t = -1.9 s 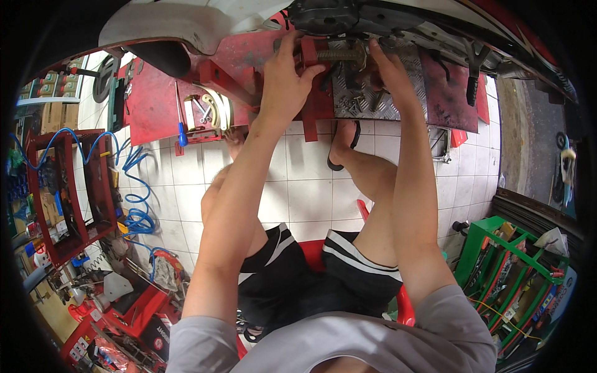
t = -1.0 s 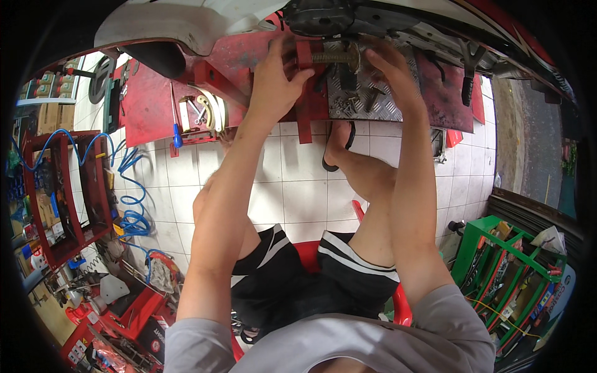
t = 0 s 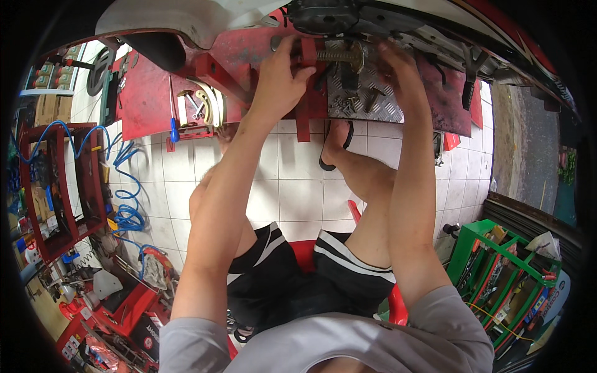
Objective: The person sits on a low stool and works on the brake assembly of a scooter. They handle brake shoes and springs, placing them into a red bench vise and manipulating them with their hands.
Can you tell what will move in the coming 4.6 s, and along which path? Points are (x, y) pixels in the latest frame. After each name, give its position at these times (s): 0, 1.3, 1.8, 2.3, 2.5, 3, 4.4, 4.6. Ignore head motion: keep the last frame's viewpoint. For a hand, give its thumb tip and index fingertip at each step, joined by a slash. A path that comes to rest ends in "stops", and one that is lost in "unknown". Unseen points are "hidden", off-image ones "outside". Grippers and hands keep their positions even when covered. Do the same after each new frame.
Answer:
left hand: (313, 68)/(301, 35) (313, 67)/(302, 36) (316, 67)/(304, 35) (314, 67)/(303, 35) (315, 67)/(302, 35) (298, 67)/(296, 43) (298, 61)/(297, 50) (299, 63)/(298, 49)
right hand: (378, 50)/(376, 39) (364, 47)/(364, 37) (360, 57)/(359, 36) (362, 51)/(362, 37) (366, 50)/(368, 34) (363, 52)/(362, 38) (364, 54)/(365, 32) (372, 47)/(369, 41)

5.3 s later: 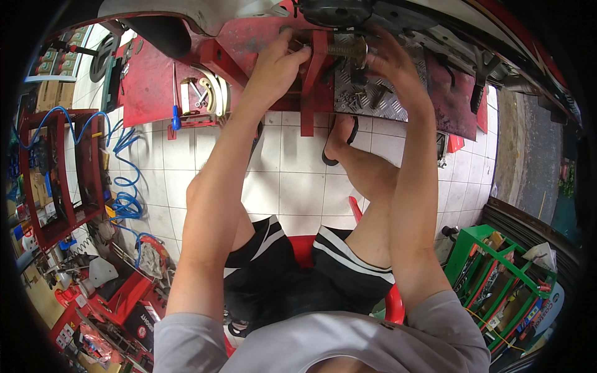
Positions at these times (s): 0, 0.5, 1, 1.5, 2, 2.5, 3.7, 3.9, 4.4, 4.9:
left hand: (308, 47)/(306, 42) (308, 48)/(305, 46) (308, 50)/(310, 46) (304, 41)/(304, 44) (319, 64)/(314, 32) (319, 63)/(313, 31) (304, 49)/(303, 40) (307, 50)/(304, 37) (305, 42)/(298, 28) (302, 48)/(298, 30)
right hand: (367, 48)/(369, 26) (376, 43)/(375, 35) (378, 46)/(377, 41) (362, 59)/(364, 37) (360, 74)/(376, 25) (360, 77)/(377, 25) (320, 102)/(329, 85) (309, 81)/(318, 64) (350, 78)/(352, 51) (365, 73)/(358, 33)

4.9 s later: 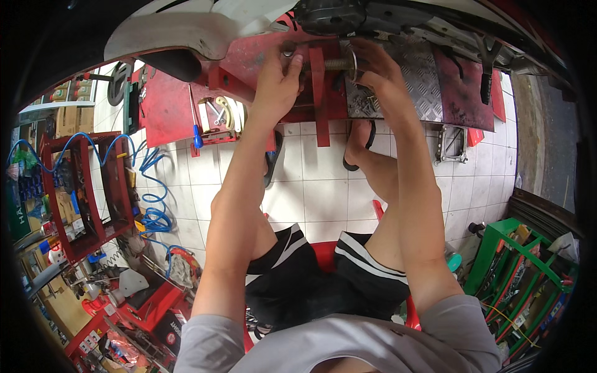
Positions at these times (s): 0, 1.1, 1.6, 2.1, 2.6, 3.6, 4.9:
threaded clamp screw with round end plate: (332, 64) (328, 65) (329, 64) (327, 64) (328, 64) (316, 64) (313, 64)
left hand: (302, 63)/(295, 46) (314, 76)/(302, 45) (316, 75)/(307, 43) stops
right hand: (364, 80)/(352, 41) (375, 42)/(363, 39) (381, 40)/(362, 43) (381, 44)/(362, 43) (379, 42)/(357, 43) (367, 50)/(349, 78) (374, 42)/(350, 66)

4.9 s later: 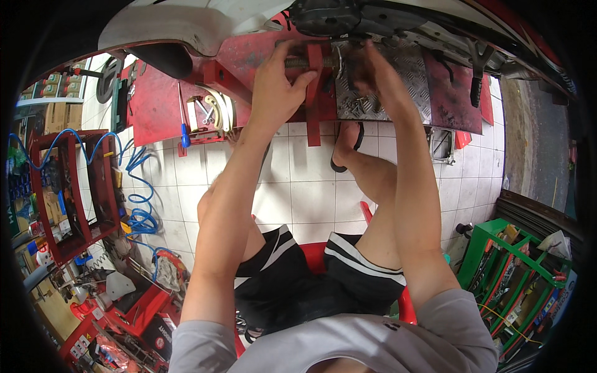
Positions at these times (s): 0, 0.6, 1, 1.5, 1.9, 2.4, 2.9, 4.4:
red metal stand with two uprights: (313, 91) (312, 92) (312, 91) (312, 91) (312, 91) (312, 92) (303, 94) (247, 121)
threaded clamp screw with round end plate: (306, 62) (302, 63) (300, 62) (298, 63) (296, 63) (296, 58) (296, 58) (241, 89)
left hand: (311, 71)/(299, 44) (309, 70)/(300, 43) (309, 70)/(297, 43) (309, 70)/(294, 42) (307, 70)/(292, 42) (313, 70)/(295, 46) (297, 64)/(274, 37) (194, 94)/(202, 90)
right hand: (368, 43)/(342, 66) (364, 44)/(341, 81) (364, 45)/(339, 76) (356, 48)/(346, 86) (363, 41)/(343, 73) (367, 44)/(347, 78) (385, 74)/(383, 86) (242, 92)/(242, 84)

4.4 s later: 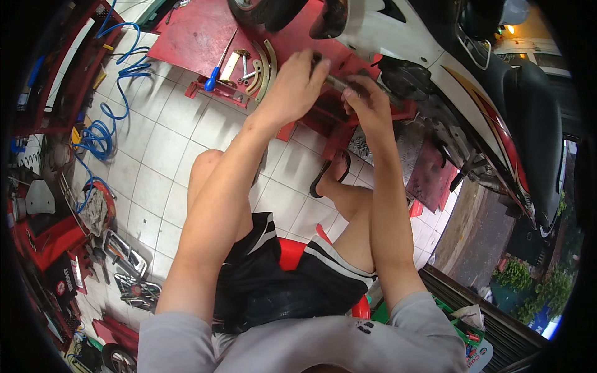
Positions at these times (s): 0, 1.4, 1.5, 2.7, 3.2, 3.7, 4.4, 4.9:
red metal stand with two uprights: (336, 114) (370, 116) stops
threaded clamp screw with round end plate: (338, 85) (390, 99) stops
left hand: (324, 62)/(317, 61) (302, 32)/(311, 33) (303, 33)/(310, 34) (313, 49)/(312, 51) (316, 54)/(319, 45) (310, 56)/(313, 49) (310, 58)/(311, 49) (311, 50)/(313, 49)
right hand: (347, 91)/(346, 84) (320, 72)/(340, 55) (318, 69)/(335, 54) (323, 77)/(344, 54) (326, 77)/(343, 57) (327, 76)/(346, 55) stops

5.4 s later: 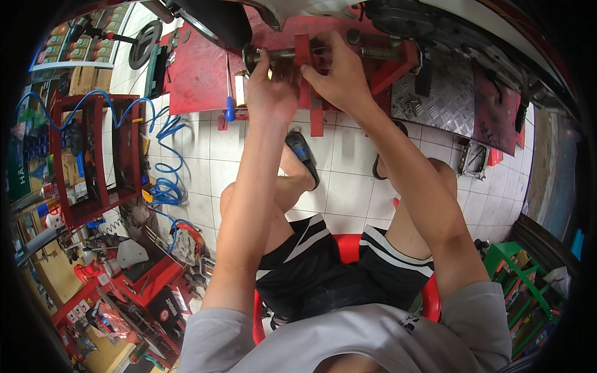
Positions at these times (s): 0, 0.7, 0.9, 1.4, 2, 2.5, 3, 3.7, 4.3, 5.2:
red metal stand with two uprights: (377, 86) (378, 85) (378, 86) (379, 86) (380, 87) (381, 86) (376, 70) (376, 81) stops
left hand: (265, 54)/(269, 49) (270, 54)/(274, 50) (268, 51)/(272, 49) (272, 52)/(272, 48) (266, 53)/(275, 46) (273, 53)/(277, 44) (266, 60)/(276, 52) (266, 62)/(271, 52) (275, 52)/(281, 49) (280, 63)/(288, 58)
right hand: (302, 67)/(314, 42) (300, 71)/(311, 43) (299, 73)/(311, 43) (297, 75)/(310, 41) (297, 74)/(309, 41) (299, 76)/(311, 43) (295, 79)/(308, 43) (295, 77)/(306, 44) (302, 75)/(313, 41) (303, 74)/(314, 40)

